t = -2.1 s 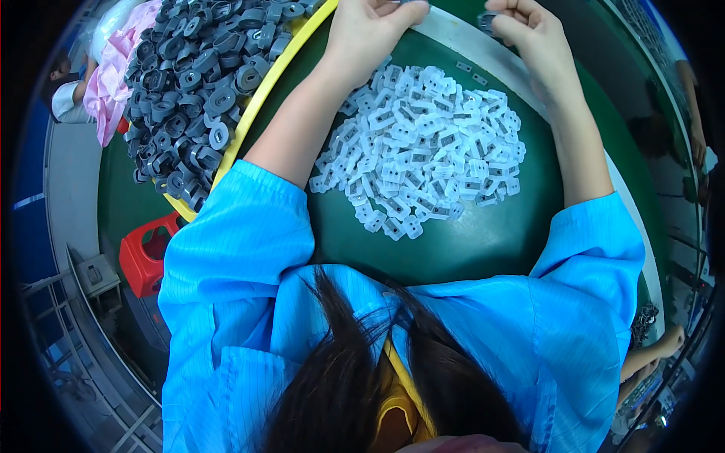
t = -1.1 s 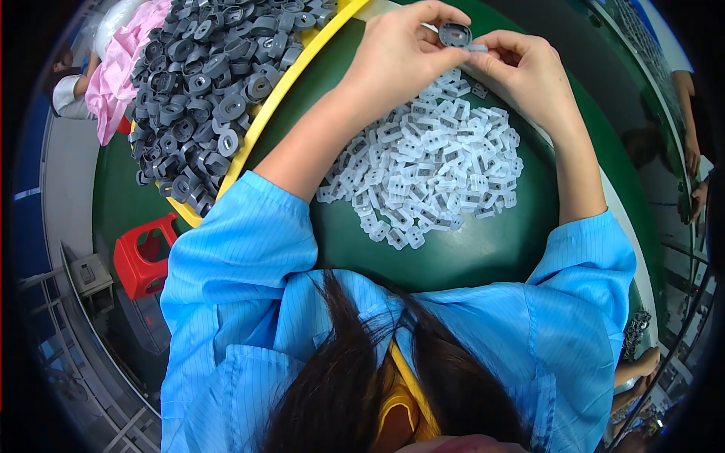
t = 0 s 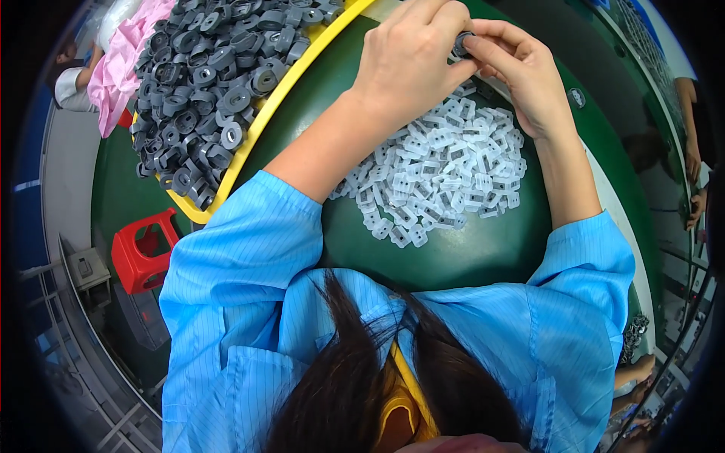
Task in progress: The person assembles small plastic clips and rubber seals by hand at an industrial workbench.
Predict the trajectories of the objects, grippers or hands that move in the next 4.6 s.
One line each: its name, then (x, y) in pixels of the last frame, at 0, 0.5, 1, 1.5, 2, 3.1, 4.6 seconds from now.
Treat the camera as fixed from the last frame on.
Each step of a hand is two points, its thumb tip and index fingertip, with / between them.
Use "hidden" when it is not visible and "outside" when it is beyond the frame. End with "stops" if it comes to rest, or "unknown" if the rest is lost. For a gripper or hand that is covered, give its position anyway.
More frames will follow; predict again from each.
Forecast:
dark gray round seal: (462, 45) (469, 63) (474, 53) (487, 54) (542, 51) (645, 194) (645, 194)
translucent white plastic clip: (463, 43) (469, 62) (474, 53) hidden hidden hidden hidden
dark gray round seal: hidden hidden hidden hidden hidden (424, 34) (471, 46)
left hand: (465, 55)/(456, 33) (473, 79)/(483, 51) (469, 70)/(479, 42) (498, 72)/(506, 39) (346, 17)/outside (434, 46)/(423, 13) (468, 68)/(459, 41)
right hand: (466, 41)/(464, 34) (478, 70)/(474, 57) (485, 60)/(477, 44) (497, 54)/(479, 35) (536, 39)/(545, 25) (466, 63)/(460, 53) (473, 41)/(472, 28)

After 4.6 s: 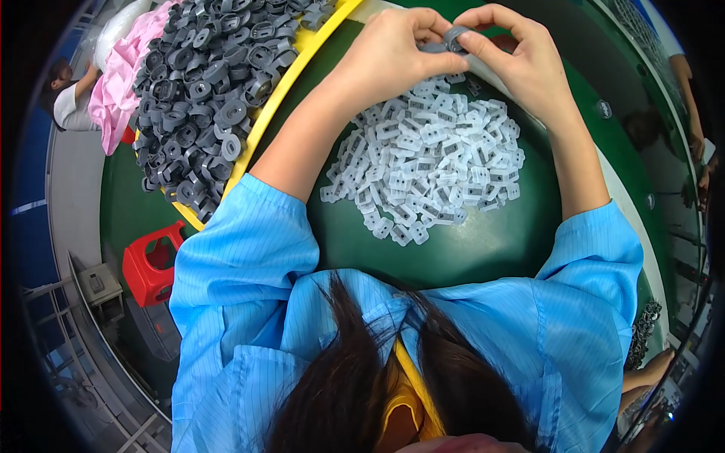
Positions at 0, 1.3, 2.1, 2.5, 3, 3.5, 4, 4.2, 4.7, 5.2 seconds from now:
dark gray round seal: (457, 40) hidden hidden hidden (598, 99) stops
dark gray round seal: (433, 48) (410, 13) (444, 18) (477, 53) (471, 49) (470, 32) (512, 37) (619, 147) stops
translucent white plastic clip: hidden hidden (454, 21) (460, 43) (464, 44) (465, 28) hidden hidden hidden hidden
dark gray round seal: hidden hidden hidden hidden hidden (432, 40) (432, 40) (421, 32) (422, 10) (456, 20)
dark gray round seal: hidden hidden hidden hidden hidden hidden (459, 50) (446, 31) (405, 26) (436, 39)
left hand: (457, 63)/(446, 37) (413, 10)/(413, 2) (445, 38)/(442, 4) (451, 58)/(467, 20) (469, 60)/(482, 20) (461, 53)/(464, 17) (450, 47)/(450, 14) (436, 45)/(437, 28) (394, 5)/(411, 9) (430, 14)/(446, 23)
right hand: (458, 35)/(457, 23) (481, 47)/(473, 23) (465, 28)/(463, 17) (469, 41)/(475, 45) (472, 38)/(463, 31) (464, 31)/(463, 18) (518, 34)/(523, 23) (504, 22)/(505, 16) (445, 75)/(444, 64) (466, 25)/(468, 25)

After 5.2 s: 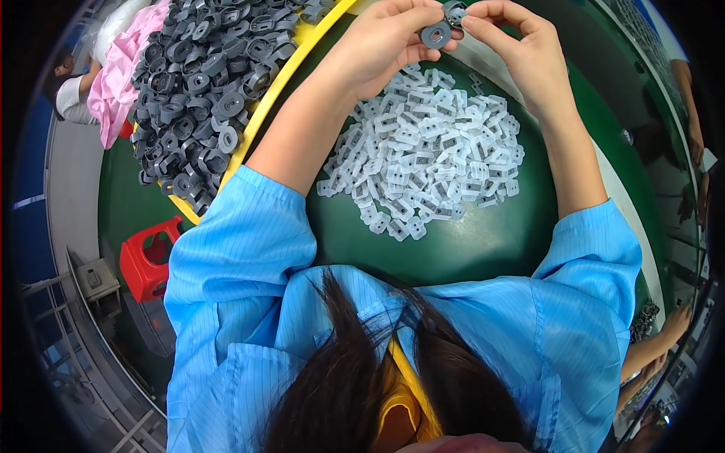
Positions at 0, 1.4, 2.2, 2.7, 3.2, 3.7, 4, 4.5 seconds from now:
dark gray round seal: (455, 15) (494, 27) hidden hidden hidden hidden hidden hidden
dark gray round seal: (435, 34) (421, 9) (427, 18) (444, 25) (465, 48) (424, 52) (419, 61) (419, 62)
translucent white plastic clip: hidden hidden (464, 23) (448, 25) (466, 49) (426, 54) (421, 61) hidden
left hand: (429, 9)/(446, 19) outside (444, 35)/(432, 3) (448, 40)/(441, 12) (459, 64)/(472, 32) (427, 66)/(431, 41) (426, 72)/(427, 45) (509, 69)/(517, 62)
right hand: (466, 20)/(467, 21) (496, 27)/(494, 18) (474, 27)/(468, 21) (455, 30)/(463, 19) (467, 49)/(463, 37) (486, 83)/(487, 73) (482, 87)/(474, 71) (581, 74)/(580, 73)

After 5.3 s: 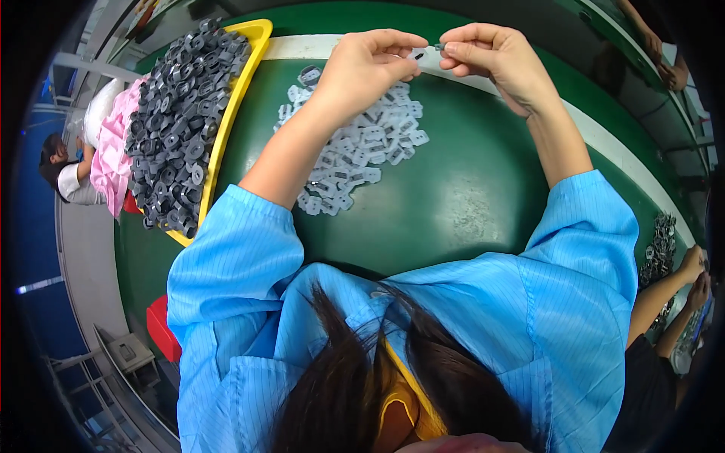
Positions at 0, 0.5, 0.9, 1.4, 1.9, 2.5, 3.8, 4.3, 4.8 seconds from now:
translucent white plastic clip: (420, 55) (391, 52) (389, 53) (393, 59) (334, 58) (336, 52) hidden hidden hidden
translucent white plastic clip: hidden hidden hidden hidden (487, 67) (359, 25) (330, 43) stops
left hand: (414, 65)/(417, 52) (383, 61)/(386, 46) (383, 58)/(386, 48) (383, 60)/(387, 54) (330, 57)/(339, 48) (330, 59)/(339, 46) (316, 50)/(324, 37) (332, 57)/(334, 39) (327, 53)/(328, 43)
right hand: (445, 46)/(437, 41) (398, 54)/(400, 47) (393, 54)/(391, 43) (404, 54)/(399, 37) (490, 70)/(493, 63) (360, 29)/(356, 24) (341, 34)/(340, 37) (344, 44)/(344, 39) (341, 50)/(339, 39)

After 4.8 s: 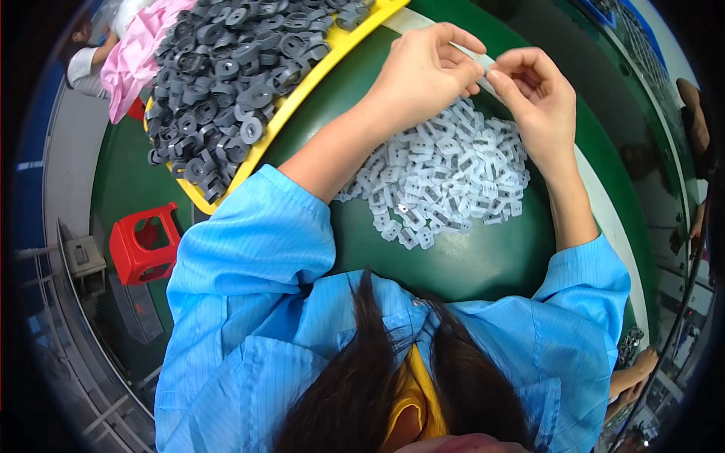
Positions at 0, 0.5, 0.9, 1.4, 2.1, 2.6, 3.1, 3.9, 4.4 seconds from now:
translucent white plastic clip: (485, 63) (487, 75) (489, 63) (486, 44) (483, 47) (487, 62) hidden hidden hidden
dark gray round seal: hidden hidden hidden (447, 20) (479, 47) (487, 63) (494, 58) hidden hidden
left hand: (472, 67)/(473, 54) (483, 61)/(490, 66) outside (442, 28)/(436, 23) (465, 55)/(471, 34) (462, 50)/(466, 35) (455, 42)/(464, 37) (464, 68)/(458, 41) (458, 62)/(458, 34)
right hand: (491, 76)/(493, 63) (498, 79)/(496, 72) (496, 63)/(495, 66) (497, 46)/(488, 51) (485, 48)/(487, 46) (492, 65)/(485, 56) (493, 62)/(488, 42) (479, 101)/(473, 92) (489, 107)/(491, 103)

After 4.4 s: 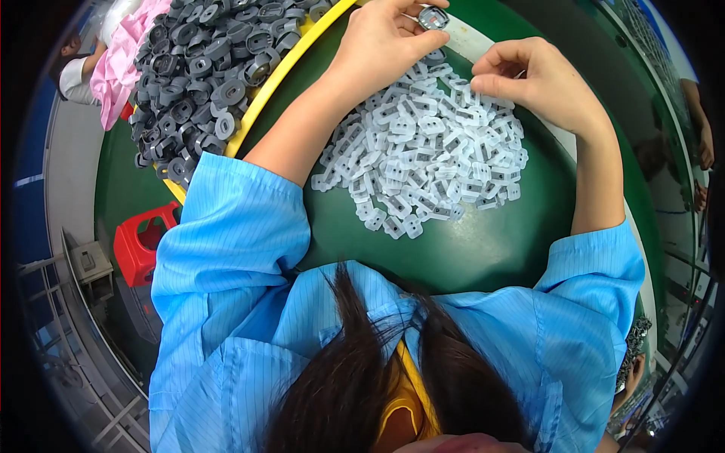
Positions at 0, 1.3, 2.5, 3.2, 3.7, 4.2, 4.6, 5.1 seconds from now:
dark gray round seal: (433, 18) (469, 42) hidden hidden hidden hidden (606, 113) (606, 113)
dark gray round seal: hidden hidden (497, 10) (465, 6) (484, 36) (490, 32) (471, 34) hidden
dark gray round seal: hidden hidden hidden (442, 13) (452, 29) (456, 22) (438, 13) (418, 4)
translucent white plastic clip: hidden hidden hidden (481, 12) (486, 35) hidden hidden hidden
left hand: (443, 38)/(442, 9) (473, 59)/(471, 24) (482, 11)/outside (455, 23)/(449, 10) (468, 45)/(473, 29) (468, 33)/(466, 18) (457, 7)/(473, 11) outside
right hand: (480, 84)/(482, 80) (475, 37)/(467, 33) (492, 50)/(499, 46) (489, 21)/(485, 18) (492, 32)/(483, 21) (491, 39)/(485, 21) (475, 33)/(472, 14) (506, 37)/(514, 35)

